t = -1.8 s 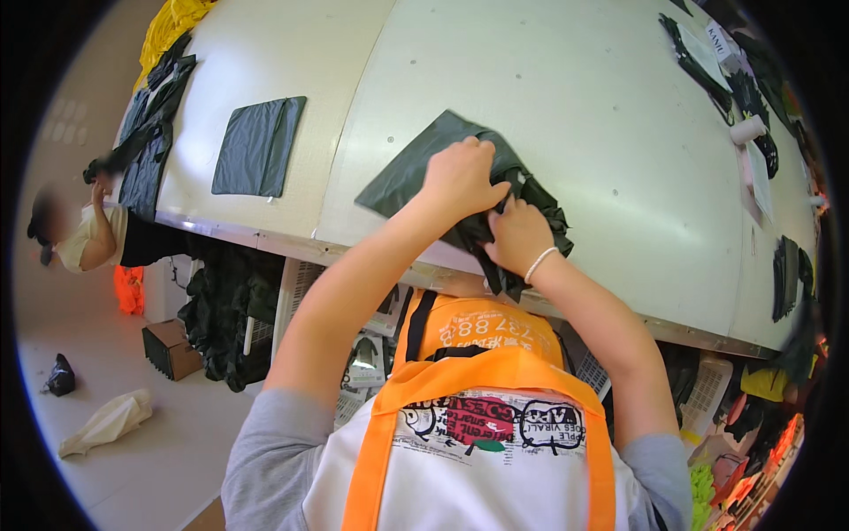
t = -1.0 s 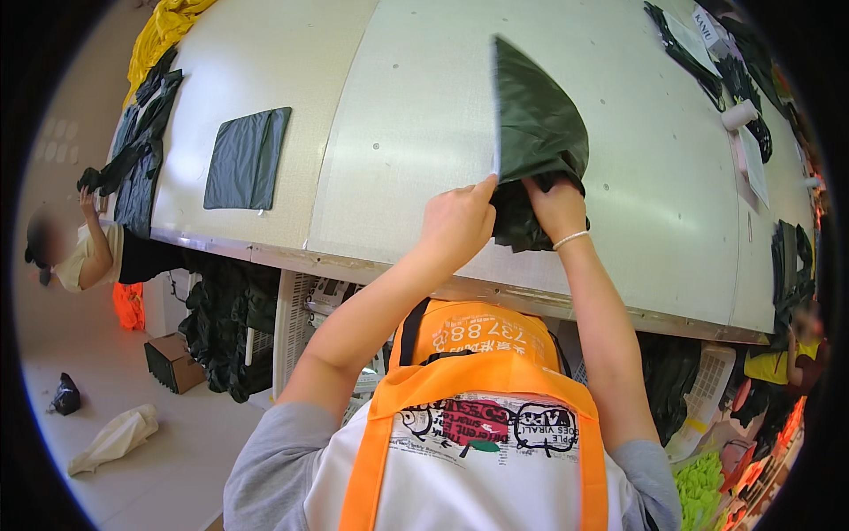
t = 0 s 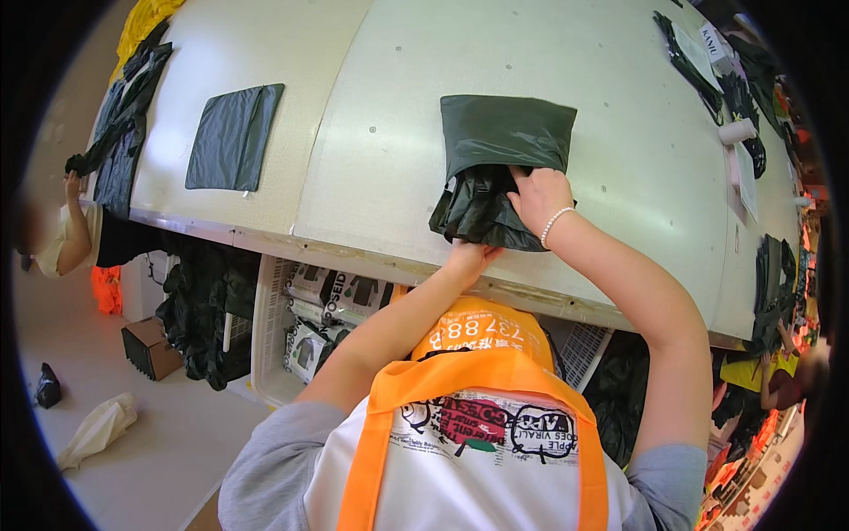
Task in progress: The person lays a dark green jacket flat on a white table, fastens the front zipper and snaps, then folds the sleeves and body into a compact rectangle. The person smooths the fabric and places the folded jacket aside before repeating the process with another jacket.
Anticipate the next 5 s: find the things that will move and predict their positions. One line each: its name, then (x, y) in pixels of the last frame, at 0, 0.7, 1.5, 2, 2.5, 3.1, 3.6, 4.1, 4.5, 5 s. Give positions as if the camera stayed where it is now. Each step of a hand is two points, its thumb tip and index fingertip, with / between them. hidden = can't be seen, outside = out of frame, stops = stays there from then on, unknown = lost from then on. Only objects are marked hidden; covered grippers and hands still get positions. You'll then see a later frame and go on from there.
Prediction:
dark green fabric pouch: (508, 135) (504, 146) (504, 129) (525, 118) (531, 128) (535, 134) (528, 156) (530, 169) (546, 192) (542, 211)
folded dark green jacket: (484, 210) (482, 220) (498, 192) (555, 176) (572, 182) (580, 200) (544, 230) (572, 197) (594, 206) hidden
left hand: (490, 238)/(490, 216) (491, 232)/(493, 220) (480, 220)/(493, 215) (533, 203)/(580, 174) (547, 206)/(589, 193) (553, 200)/(587, 195) (558, 228)/(576, 225) (554, 224)/(562, 215) (552, 259)/(574, 239) (574, 266)/(597, 236)
right hand: (516, 196)/(518, 162) (476, 162)/(494, 139) (504, 259)/(497, 244) (517, 213)/(514, 192) (533, 224)/(529, 206) (558, 224)/(563, 225) (543, 262)/(543, 260) (536, 276)/(533, 277) (560, 282)/(557, 283) (584, 279)/(592, 269)

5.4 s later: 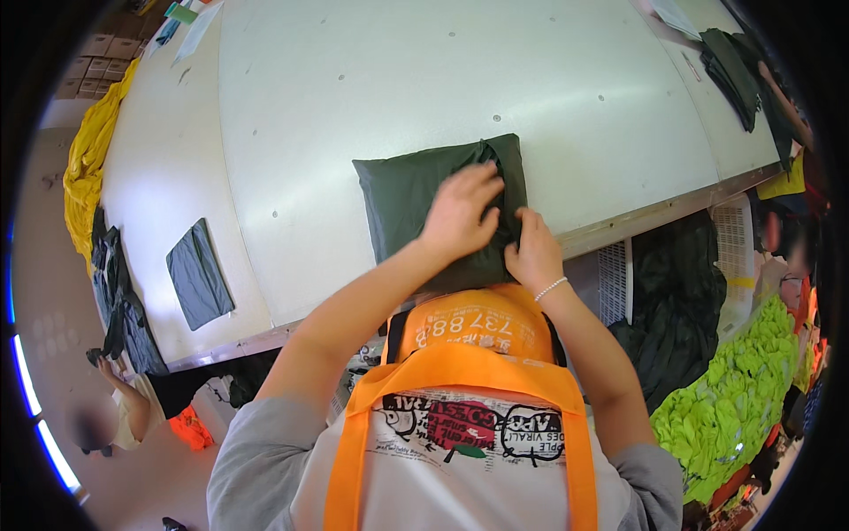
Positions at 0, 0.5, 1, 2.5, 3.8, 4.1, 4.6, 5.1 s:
dark green fabric pouch: (435, 212) (448, 221) (453, 224) hidden hidden hidden hidden hidden
dark green hooded jacket: hidden hidden hidden hidden (690, 289) (696, 276) (717, 276) (736, 329)
left hand: (498, 216)/(497, 172) (472, 182)/(475, 146) (466, 138)/(460, 143) (462, 339)/(422, 331) (639, 239)/(642, 210) (657, 202)/(663, 174) (675, 249)/(670, 224) (698, 327)/(704, 318)
right hand: (518, 229)/(519, 204) (492, 182)/(494, 170) (477, 138)/(475, 132) (532, 245)/(533, 220) (650, 300)/(648, 301) (693, 282)/(708, 277) (686, 330)/(685, 335) (742, 313)/(728, 307)

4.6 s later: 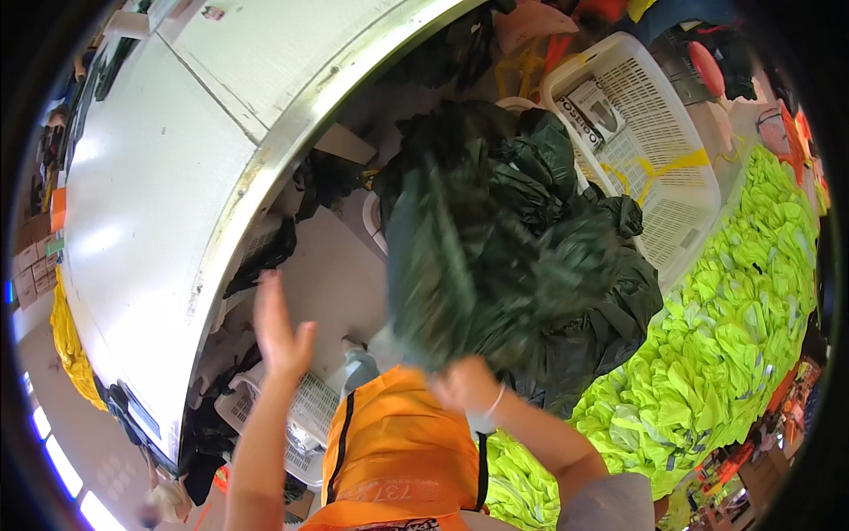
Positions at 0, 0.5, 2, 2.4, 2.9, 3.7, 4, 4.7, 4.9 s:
dark green hooded jacket: (484, 265) (348, 460) outside outside outside outside outside (146, 294) (145, 298)
left hand: (294, 306)/(267, 279) (353, 427)/(364, 413) unknown
right hand: (440, 384)/(454, 387) (416, 425)/(417, 389) unknown

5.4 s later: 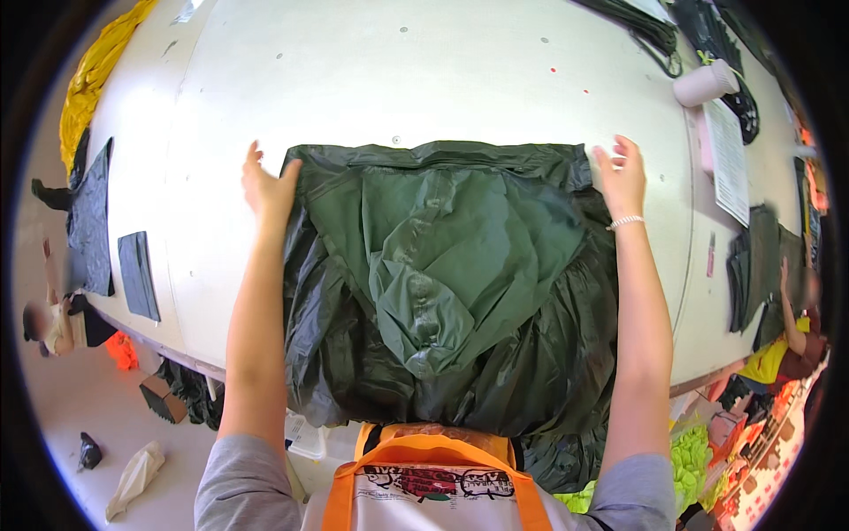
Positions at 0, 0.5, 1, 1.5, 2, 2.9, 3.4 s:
dark green hooded jacket: (448, 285) (427, 300) (424, 318) (433, 317) (446, 297) (444, 301) (455, 297)
left hand: (294, 167)/(263, 151) (439, 340)/(452, 337) (393, 369)/(405, 360) (346, 279)/(335, 279) (459, 329)/(455, 310) (338, 248)/(326, 248) (511, 225)/(511, 192)
right hand: (598, 151)/(614, 141) (436, 337)/(442, 327) (458, 276)/(455, 274) (542, 300)/(540, 293) (552, 251)/(558, 261) (421, 369)/(419, 327) (593, 221)/(605, 214)

